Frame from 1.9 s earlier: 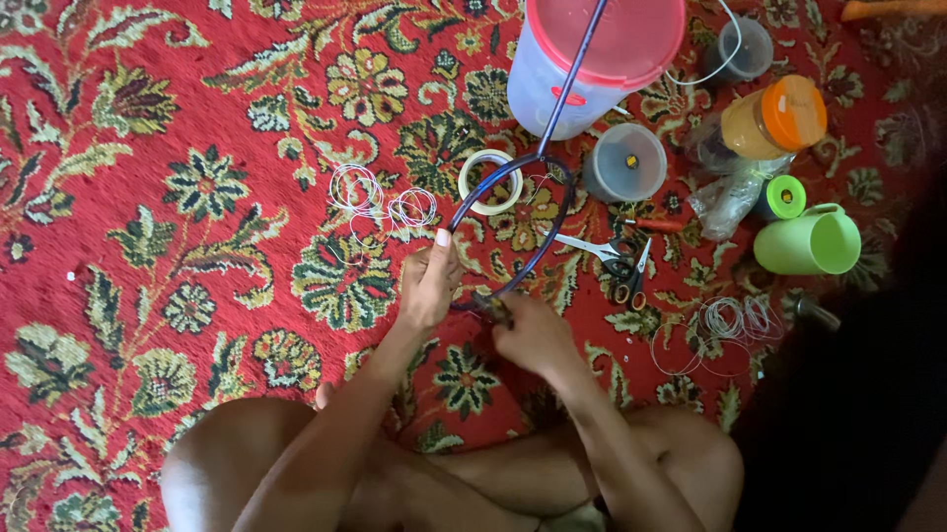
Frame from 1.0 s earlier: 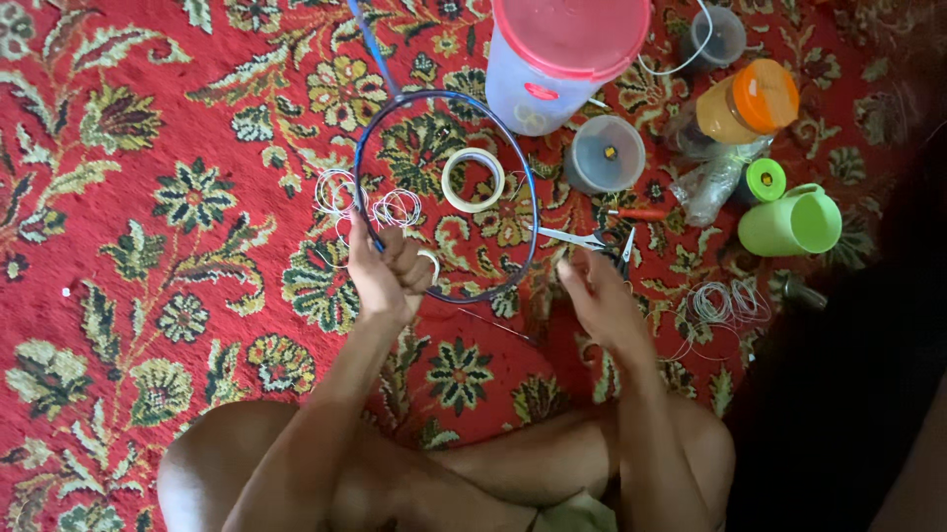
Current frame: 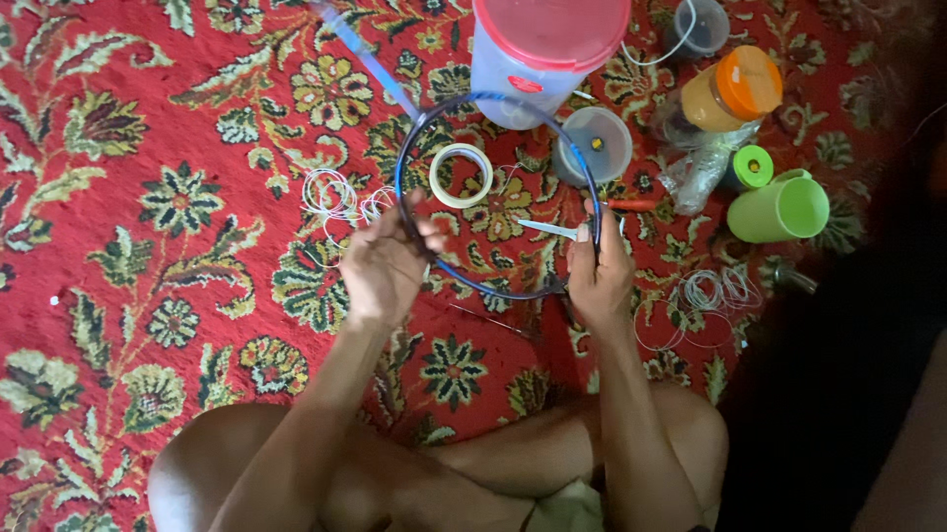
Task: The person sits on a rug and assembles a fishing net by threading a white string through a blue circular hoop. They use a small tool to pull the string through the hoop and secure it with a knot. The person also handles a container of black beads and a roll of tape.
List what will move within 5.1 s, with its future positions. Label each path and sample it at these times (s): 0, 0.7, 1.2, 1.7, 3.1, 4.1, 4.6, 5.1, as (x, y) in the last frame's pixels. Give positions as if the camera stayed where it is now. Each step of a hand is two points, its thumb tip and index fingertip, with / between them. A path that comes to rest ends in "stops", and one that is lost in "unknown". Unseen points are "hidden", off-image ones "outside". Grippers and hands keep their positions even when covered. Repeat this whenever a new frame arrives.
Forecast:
blue unstrung badminton racket with red grip: (419, 120) (418, 209) (441, 229) (444, 229) (381, 191) (421, 196) (429, 202) (430, 206)
small dark pliers: hidden (536, 306) (501, 291) (497, 291) (529, 306) (531, 326) stops
left hand: (374, 221)/(417, 191) (403, 232)/(431, 252) (428, 243)/(441, 266) (431, 246)/(441, 272) (379, 220)/(409, 247) (416, 220)/(425, 190) (427, 229)/(433, 195) (427, 230)/(433, 194)
right hand: (587, 232)/(585, 205) (521, 323)/(539, 292) (498, 311)/(512, 292) (499, 310)/(503, 278) (537, 322)/(527, 304) (637, 238)/(653, 196) (657, 234)/(674, 195) (664, 233)/(679, 196)

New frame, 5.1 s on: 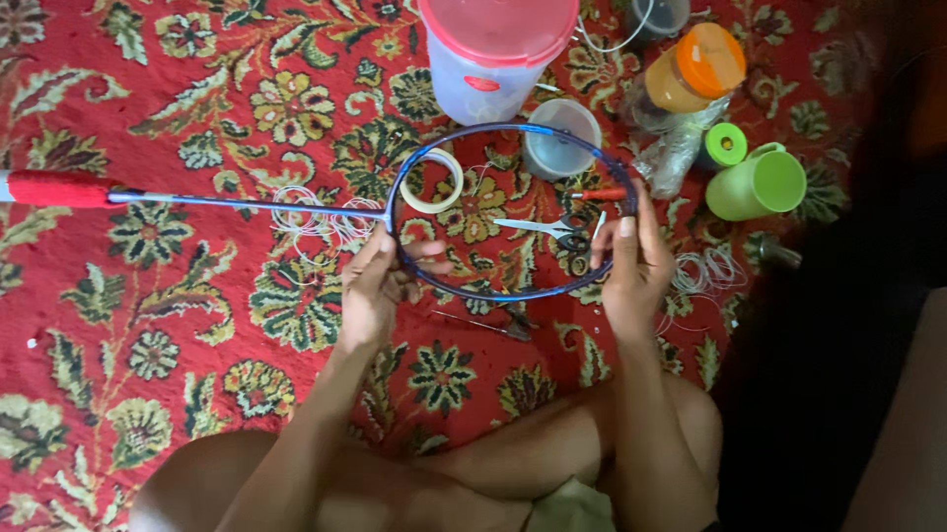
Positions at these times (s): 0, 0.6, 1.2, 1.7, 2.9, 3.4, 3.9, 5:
blue unstrung badminton racket with red grip: (389, 217) (388, 219) (388, 219) (388, 220) (428, 249) (419, 246) (409, 237) (406, 233)
left hand: (389, 241)/(393, 204) (389, 242)/(393, 207) (390, 244)/(393, 206) (389, 243)/(395, 209) (413, 265)/(451, 251) (408, 262)/(445, 251) (397, 250)/(431, 242) (400, 259)/(426, 239)
right hand: (628, 222)/(640, 183) (633, 226)/(647, 185) (634, 225)/(648, 186) (631, 222)/(643, 184) (635, 223)/(642, 193) (638, 226)/(646, 197) (634, 228)/(642, 197) (597, 278)/(599, 245)

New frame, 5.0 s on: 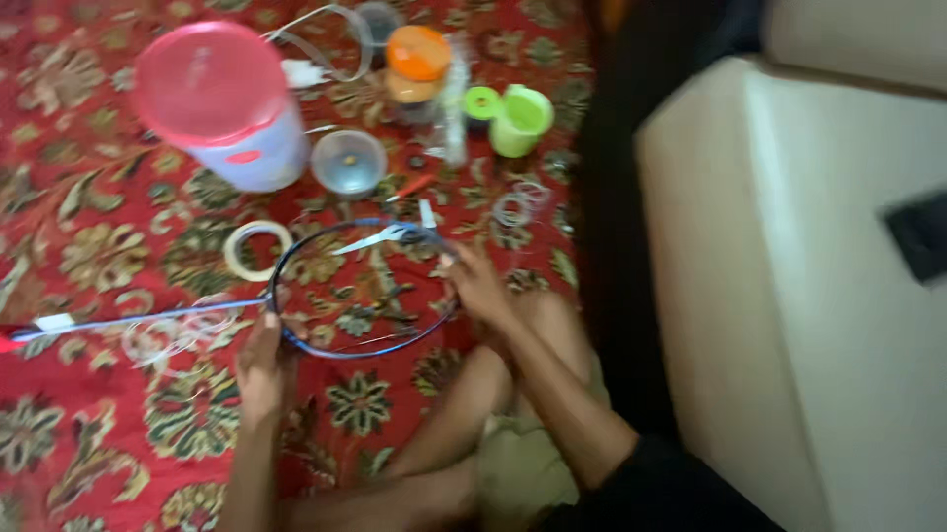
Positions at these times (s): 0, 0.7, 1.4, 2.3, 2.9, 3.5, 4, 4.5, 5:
blue unstrung badminton racket with red grip: (271, 300) (311, 327) (287, 359) (295, 324) (276, 313) (215, 314) (252, 324) stops
small clear tub of black beads: (349, 166) (349, 166) (349, 166) (349, 166) (349, 166) (362, 264) (409, 323) (410, 316) (393, 291)
round translucent lid with yellow knob: (348, 161) (348, 161) (348, 161) (348, 161) (348, 161) (347, 264) (398, 321) (390, 318) (366, 309)
left hand: (268, 319)/(287, 296) (351, 363)/(326, 326) (310, 353)/(312, 356) (303, 323)/(316, 336) (292, 316)/(299, 300) (249, 315)/(224, 296) (286, 315)/(257, 307) (288, 306)/(265, 308) (287, 308)/(255, 311)
right hand: (449, 267)/(438, 243) (486, 302)/(488, 280) (465, 329)/(492, 263) (394, 366)/(380, 318) (416, 237)/(439, 240) (403, 255)/(399, 255) (407, 297)/(407, 288) (415, 302)/(429, 300) (384, 313)/(406, 313)

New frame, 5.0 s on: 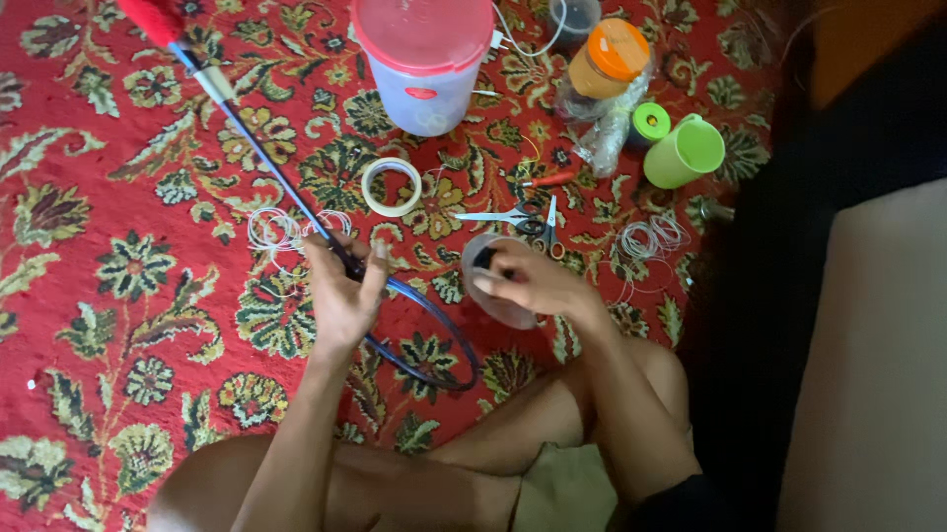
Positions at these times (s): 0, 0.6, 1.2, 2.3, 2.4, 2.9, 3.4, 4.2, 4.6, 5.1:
blue unstrung badminton racket with red grip: (345, 257) (340, 253) (362, 269) (374, 263) (371, 263) (355, 253) (342, 248) (352, 246) stops
small clear tub of black beads: (497, 267) (485, 249) stops
round translucent lid with yellow knob: (499, 294) (413, 298) stops
left hand: (384, 249)/(352, 240) (379, 245)/(348, 239) (434, 303)/(366, 261) (432, 311)/(377, 238) (436, 300)/(383, 235) (399, 270)/(359, 217) (386, 263)/(335, 205) (397, 266)/(347, 204) stops
right hand: (476, 285)/(493, 290) (455, 280)/(470, 254) (485, 252)/(488, 259) (469, 303)/(472, 310) (468, 300)/(473, 311) (450, 305)/(455, 314) (434, 311)/(439, 320) (436, 322)/(441, 324) stops

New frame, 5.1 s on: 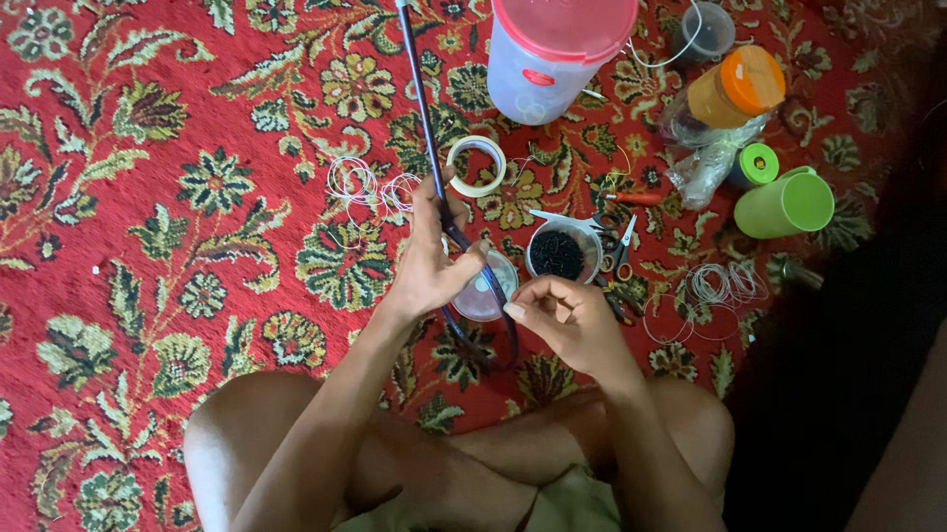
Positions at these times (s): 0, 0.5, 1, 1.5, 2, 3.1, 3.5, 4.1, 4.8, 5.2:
blue unstrung badminton racket with red grip: (447, 222) (433, 219) (423, 213) (428, 216) (430, 219) (431, 220) (429, 224) (426, 223) stops
left hand: (483, 248)/(454, 175) (473, 233)/(436, 170) (463, 223)/(425, 165) (467, 228)/(430, 168) (468, 230)/(434, 168) (468, 228)/(435, 174) (461, 232)/(421, 173) (458, 224)/(416, 168) (449, 225)/(408, 167) (450, 222)/(409, 165)
right hand: (515, 315)/(517, 317) (521, 305)/(519, 306) (503, 306)/(504, 305) (497, 318)/(499, 298) (495, 316)/(491, 306) (559, 287)/(552, 268) (558, 266)/(563, 260) (580, 241)/(582, 234) (593, 240)/(592, 232) (526, 302)/(510, 289)

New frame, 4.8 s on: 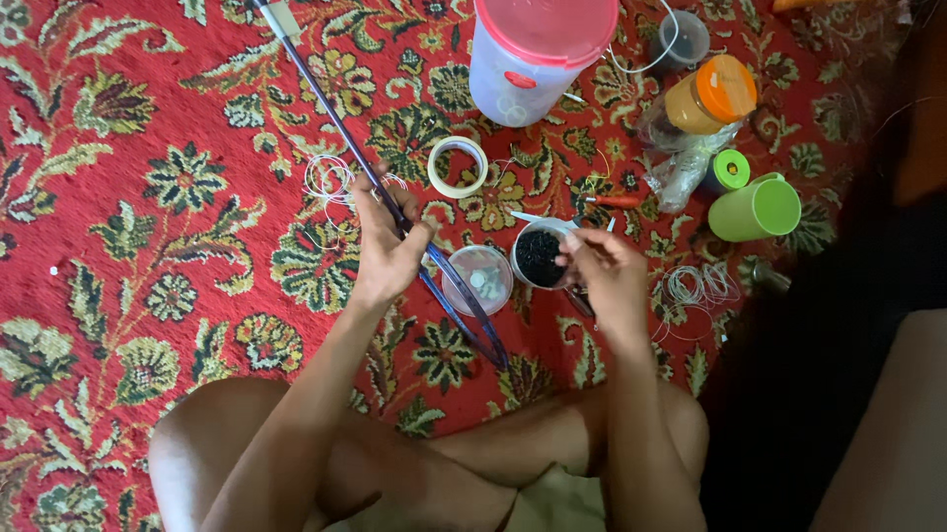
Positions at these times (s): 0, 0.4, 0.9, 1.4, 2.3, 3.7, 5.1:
blue unstrung badminton racket with red grip: (401, 220) (402, 220) (411, 223) (424, 228) (420, 205) stops
left hand: (431, 227)/(390, 167) (432, 224)/(391, 166) (446, 226)/(403, 169) (456, 239)/(420, 175) (475, 244)/(421, 185) (478, 247)/(422, 189) (480, 249)/(418, 182)
right hand: (574, 243)/(574, 235) (508, 305)/(492, 292) (489, 320)/(498, 288) (500, 340)/(498, 323) (547, 262)/(550, 253) (496, 312)/(507, 284) (549, 254)/(563, 241)

